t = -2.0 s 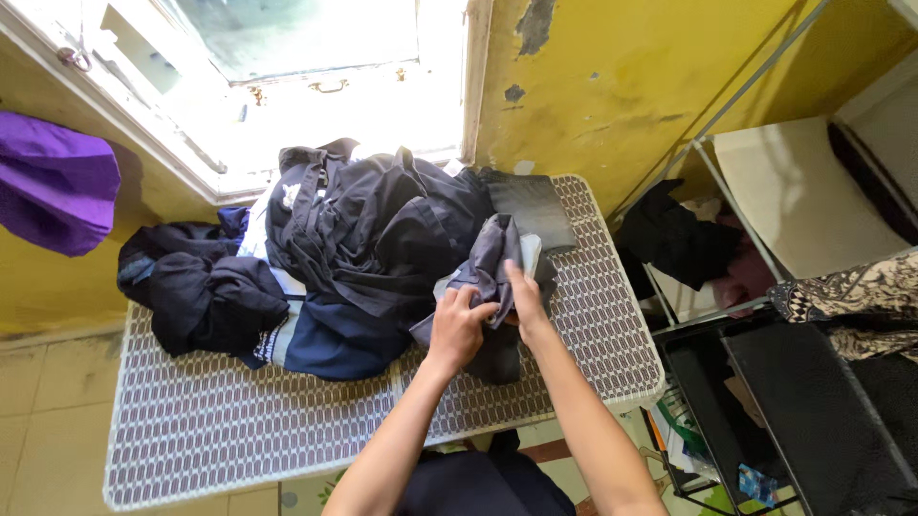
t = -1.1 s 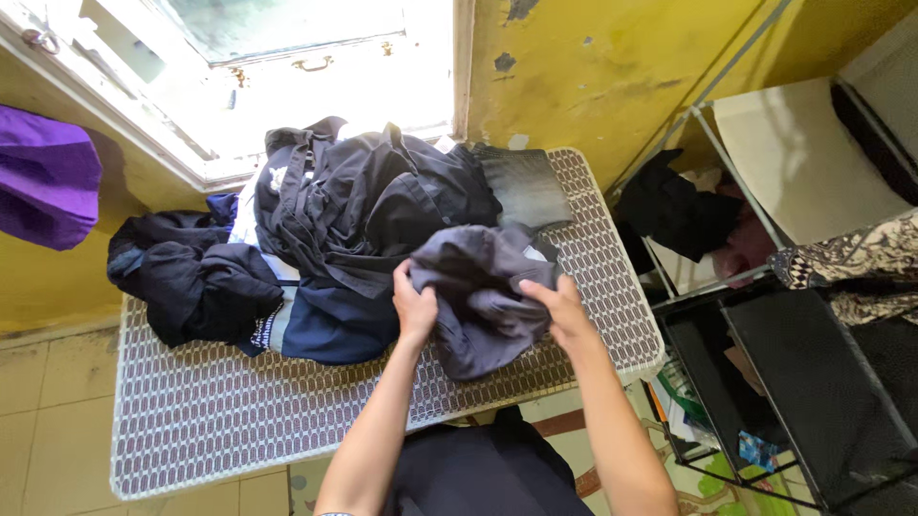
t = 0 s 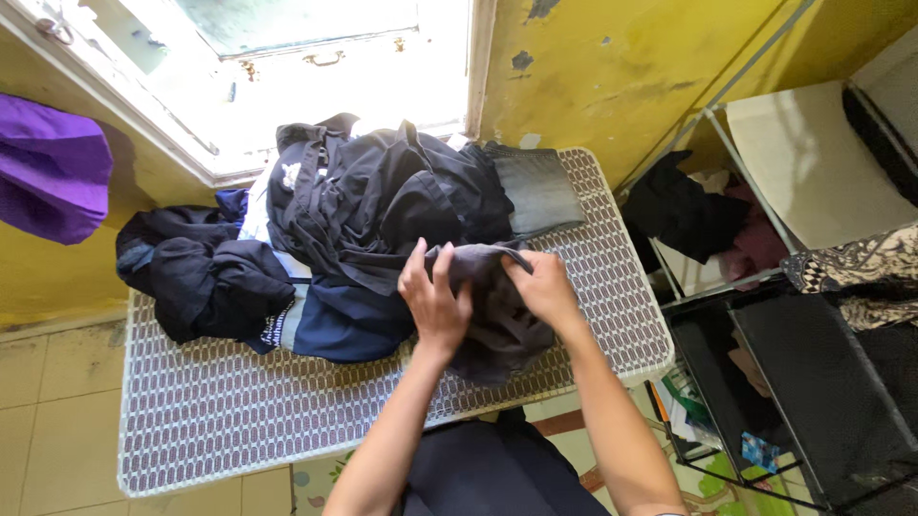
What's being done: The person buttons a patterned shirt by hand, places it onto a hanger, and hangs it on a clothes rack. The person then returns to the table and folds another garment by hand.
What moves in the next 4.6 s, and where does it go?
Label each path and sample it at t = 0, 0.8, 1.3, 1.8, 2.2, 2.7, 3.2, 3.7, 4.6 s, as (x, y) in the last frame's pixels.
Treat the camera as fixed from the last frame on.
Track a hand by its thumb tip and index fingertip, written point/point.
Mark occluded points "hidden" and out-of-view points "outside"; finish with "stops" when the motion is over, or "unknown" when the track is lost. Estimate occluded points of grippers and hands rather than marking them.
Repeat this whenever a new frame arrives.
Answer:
dark gray garment: (493, 308) (470, 301) (487, 299) (482, 306) (487, 294) (495, 300) (471, 297) (469, 294) (475, 302)
left hand: (464, 277)/(447, 255) (426, 239)/(433, 243) (482, 298)/(468, 267) (463, 286)/(469, 281) (422, 258)/(423, 252) (468, 272)/(466, 268) (454, 243)/(453, 248) (456, 244)/(459, 253) (457, 283)/(467, 275)
right hand: (507, 256)/(512, 267) (526, 274)/(524, 271) (535, 244)/(530, 242) (499, 288)/(487, 271) (521, 231)/(517, 246) (525, 226)/(509, 235) (493, 286)/(500, 272) (496, 277)/(500, 240) (488, 287)/(496, 246)

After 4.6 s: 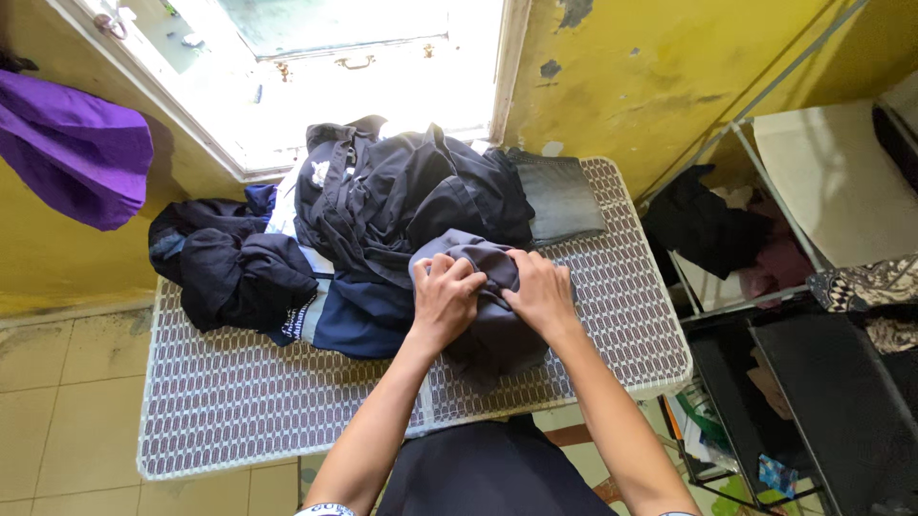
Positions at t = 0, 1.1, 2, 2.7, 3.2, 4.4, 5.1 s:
dark gray garment: (489, 307) (484, 307) (479, 305) (485, 297) (490, 303) (500, 295) (518, 285)
left hand: (472, 288)/(482, 280) (471, 280)/(477, 275) (453, 269)/(466, 265) (451, 298)/(453, 297) (471, 304)/(471, 304) (519, 270)/(517, 274) (506, 260)/(509, 242)
right hand: (502, 293)/(512, 253) (500, 287)/(496, 270) (499, 298)/(502, 272) (523, 248)/(523, 261) (506, 249)/(514, 249) (523, 295)/(520, 282) (529, 264)/(527, 256)

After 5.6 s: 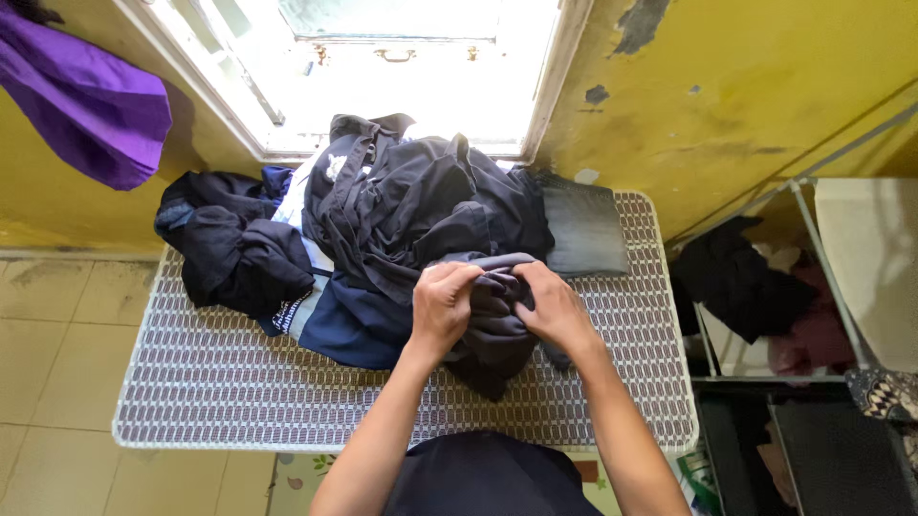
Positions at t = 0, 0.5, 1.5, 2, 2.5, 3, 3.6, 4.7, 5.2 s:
left hand: (471, 275)/(477, 271) (461, 286)/(471, 256) (471, 290)/(465, 291) (479, 312)/(475, 266) (470, 278)/(470, 259) (468, 260)/(471, 255) (467, 294)/(476, 282) (473, 298)/(477, 297) (487, 305)/(486, 306)
right hand: (516, 302)/(516, 270) (515, 253)/(515, 253) (511, 297)/(502, 283) (508, 280)/(506, 279) (502, 252)/(501, 252) (505, 307)/(508, 281) (530, 302)/(526, 300) (514, 306)/(532, 308) (509, 324)/(511, 304)

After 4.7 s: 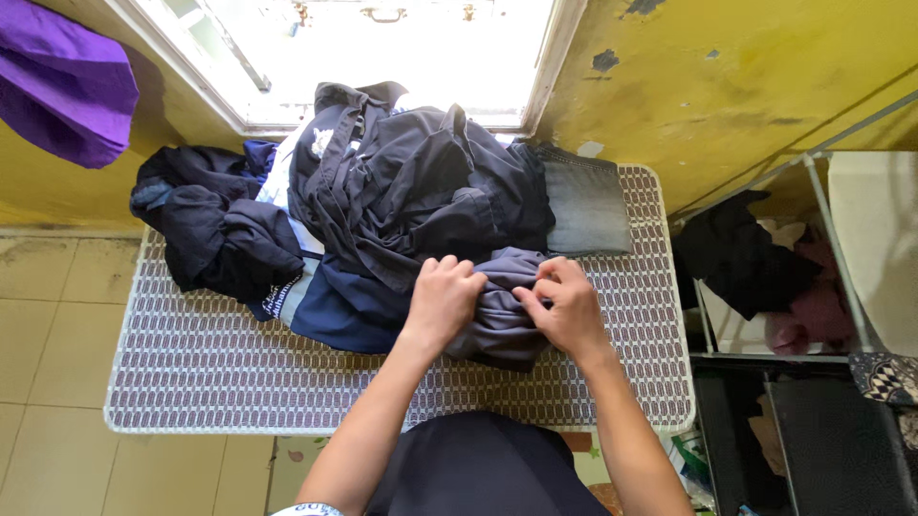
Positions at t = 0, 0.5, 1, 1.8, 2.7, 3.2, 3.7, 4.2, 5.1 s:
dark gray garment: (502, 310) (504, 312) (494, 309) (490, 310) (484, 308) (508, 306) (487, 305) (499, 310) (482, 308)
left hand: (476, 286)/(479, 284) (490, 292)/(488, 292) (491, 281)/(490, 285) (468, 262)/(467, 267) (456, 255)/(455, 259) (488, 281)/(502, 261) (461, 268)/(467, 261) (477, 292)/(482, 276) (453, 239)/(459, 241)
right hand: (518, 294)/(537, 296) (512, 312)/(515, 291) (506, 307)/(509, 282) (518, 301)/(520, 298) (512, 279)/(512, 275) (523, 233)/(531, 246) (508, 285)/(515, 262) (520, 247)/(523, 257) (518, 298)/(519, 274)

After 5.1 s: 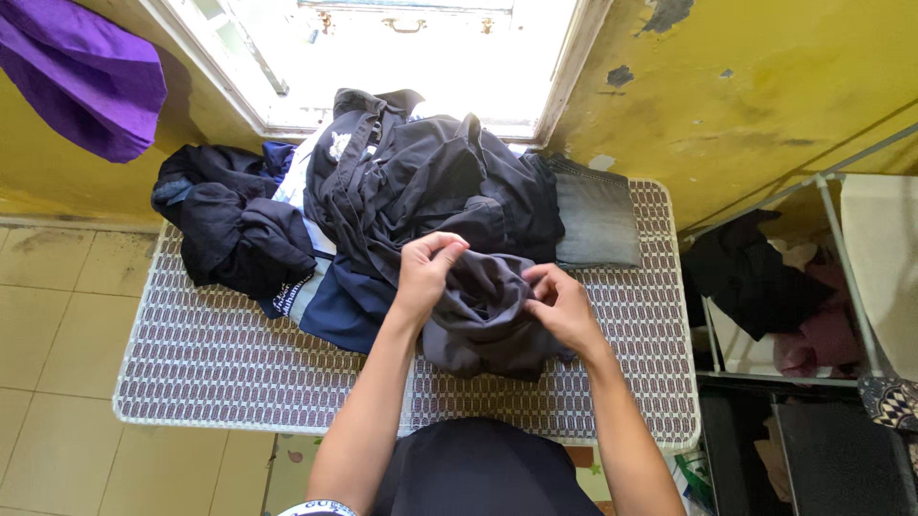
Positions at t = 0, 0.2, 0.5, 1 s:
left hand: (462, 245)/(468, 247) (480, 259)/(484, 259) (477, 271)/(484, 269) (477, 295)/(478, 295)
right hand: (524, 306)/(526, 282) (509, 298)/(516, 287) (507, 287)/(505, 272) (515, 282)/(513, 263)

